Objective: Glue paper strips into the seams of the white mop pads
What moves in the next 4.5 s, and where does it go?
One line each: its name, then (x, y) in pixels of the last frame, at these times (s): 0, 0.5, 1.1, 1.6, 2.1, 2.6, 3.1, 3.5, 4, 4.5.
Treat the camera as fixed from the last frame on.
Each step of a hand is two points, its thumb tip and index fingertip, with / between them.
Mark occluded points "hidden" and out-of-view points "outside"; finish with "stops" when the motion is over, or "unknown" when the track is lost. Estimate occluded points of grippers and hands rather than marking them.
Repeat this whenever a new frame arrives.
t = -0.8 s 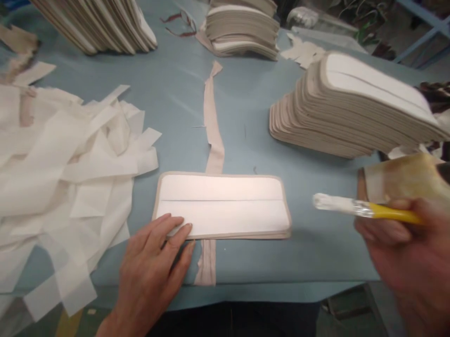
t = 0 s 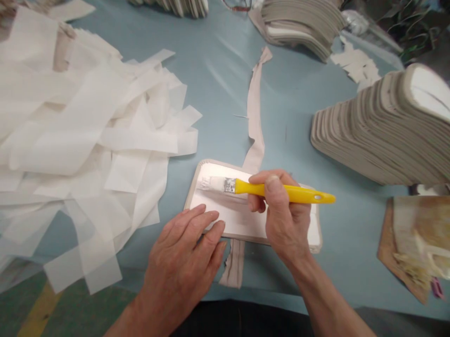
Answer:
yellow-handled glue brush: (257, 189) (256, 179) (269, 185) (319, 201) (378, 222) (330, 212) (255, 200) (316, 218) (381, 235) (360, 227)
left hand: (218, 235)/(224, 226) (217, 234)/(223, 226) (214, 234)/(223, 225) (209, 233)/(222, 220) (201, 235)/(213, 215) (208, 234)/(221, 223) (208, 236)/(217, 228) (206, 235)/(219, 226) (208, 242)/(206, 226) (210, 238)/(218, 231)
right hand: (271, 174)/(250, 186) (265, 170)/(248, 178) (278, 177)/(262, 186) (332, 194)/(307, 199) (403, 218)/(363, 217) (361, 203)/(324, 206) (257, 189)/(244, 197) (324, 208)/(302, 216) (405, 232)/(365, 228) (382, 219)/(348, 221)

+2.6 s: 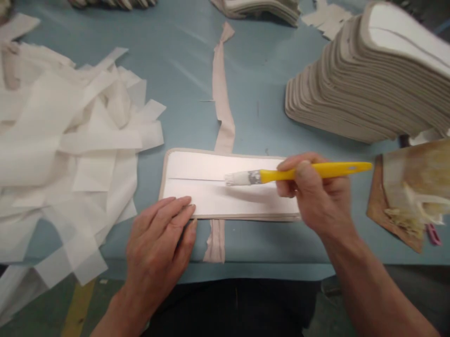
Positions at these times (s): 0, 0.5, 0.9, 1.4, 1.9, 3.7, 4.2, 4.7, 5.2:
yellow-handled glue brush: (283, 175) (206, 177) (274, 185) (351, 192) (316, 185) (287, 186) (256, 186) (239, 243) (216, 184)
translucent white paper strip: hidden hidden hidden hidden hidden (44, 102) (130, 256) (181, 272) (178, 209)
left hand: (187, 221)/(194, 207) (186, 222)/(190, 213) (185, 222)/(193, 211) (188, 227)/(186, 214) (188, 224)/(192, 215) outside (104, 227)/(101, 219) (184, 274)/(187, 268) (172, 213)/(172, 236)
right hand: (302, 159)/(281, 171) (195, 164)/(204, 178) (275, 173)/(265, 185) (369, 182)/(339, 188) (331, 172)/(308, 182) (297, 192)/(281, 184) (209, 215)/(208, 214) (205, 264)/(209, 273) (199, 197)/(190, 206)

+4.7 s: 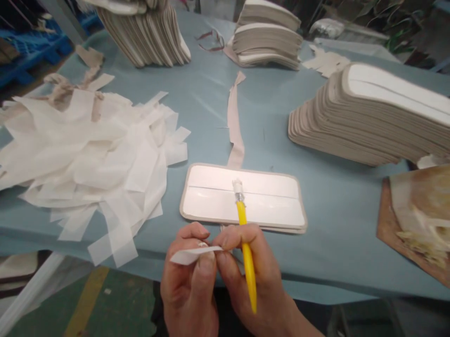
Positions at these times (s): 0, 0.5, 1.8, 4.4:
yellow-handled glue brush: (245, 234) (229, 190) (221, 177) (352, 185)
translucent white paper strip: (200, 253) (204, 213) (212, 197) (239, 190)
left hand: (203, 253)/(203, 255) (194, 211)/(191, 231) (183, 194)/(190, 187) unknown
right hand: (219, 248)/(222, 253) (215, 200)/(209, 204) (212, 182)/(209, 181) (310, 194)/(312, 190)

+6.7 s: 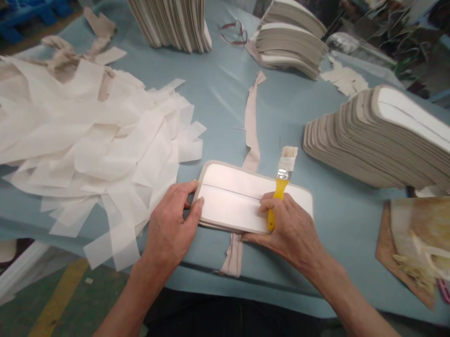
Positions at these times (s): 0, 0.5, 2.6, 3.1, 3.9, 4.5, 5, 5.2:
yellow-handled glue brush: (280, 189) (312, 194) (315, 209) (359, 216) (348, 214) (291, 202) (290, 212) (291, 218)
right hand: (239, 232)/(262, 213) (269, 229)/(278, 201) (316, 197)/(306, 207) (360, 204)/(347, 214) (347, 197)/(332, 208) (304, 196)/(294, 203) (305, 214)/(290, 216) (304, 220)/(288, 219)

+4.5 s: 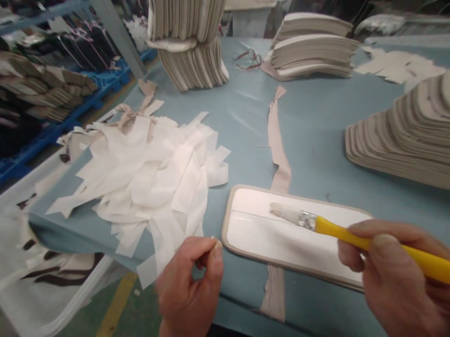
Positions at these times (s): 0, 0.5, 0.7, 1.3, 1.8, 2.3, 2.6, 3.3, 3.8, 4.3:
yellow-handled glue brush: (341, 234) (341, 246) (344, 254) (331, 254) (336, 250) outside outside (337, 282) (290, 208) (272, 192)
translucent white paper strip: (197, 206) (196, 208) (197, 203) (187, 213) (230, 263) outside outside (294, 320) (266, 234) (264, 232)
left hand: (204, 242)/(209, 244) (193, 231)/(183, 224) (189, 222)/(183, 234) (181, 204)/(184, 204) (229, 242)/(236, 246) outside (279, 325)/(261, 329) (291, 302)/(294, 318) (226, 237)/(222, 222) (225, 231)/(224, 218)
right hand: (359, 227)/(344, 234) (363, 251)/(342, 250) (365, 261)/(340, 255) (294, 249)/(288, 251) (287, 258)/(295, 283) outside outside (313, 319)/outside (276, 228)/(276, 232) (265, 210)/(259, 210)

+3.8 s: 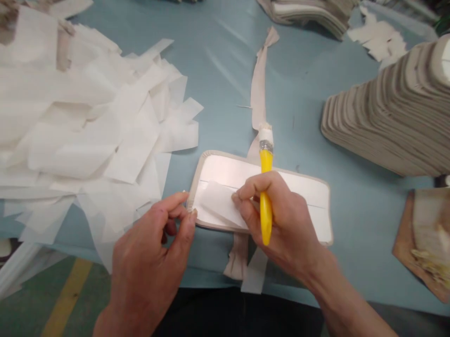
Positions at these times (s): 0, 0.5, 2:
yellow-handled glue brush: (266, 180) (247, 162) (239, 158)
translucent white paper strip: (236, 210) (234, 206) (230, 196)
left hand: (188, 214)/(185, 196) (188, 206)/(188, 191) (191, 192)/(197, 182)
right hand: (248, 202)/(247, 207) (237, 181)/(230, 182) (237, 182)/(225, 180)

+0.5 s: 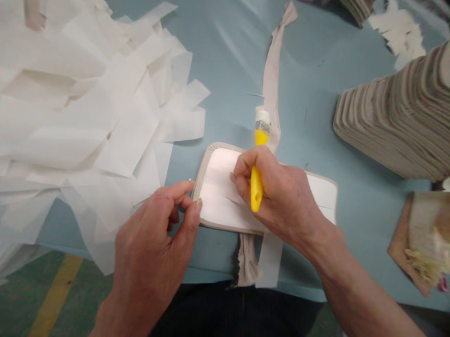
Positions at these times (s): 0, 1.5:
yellow-handled glue brush: (260, 157) (251, 153)
translucent white paper strip: (243, 206) (239, 195)
left hand: (192, 204)/(191, 187) (196, 189)/(201, 177)

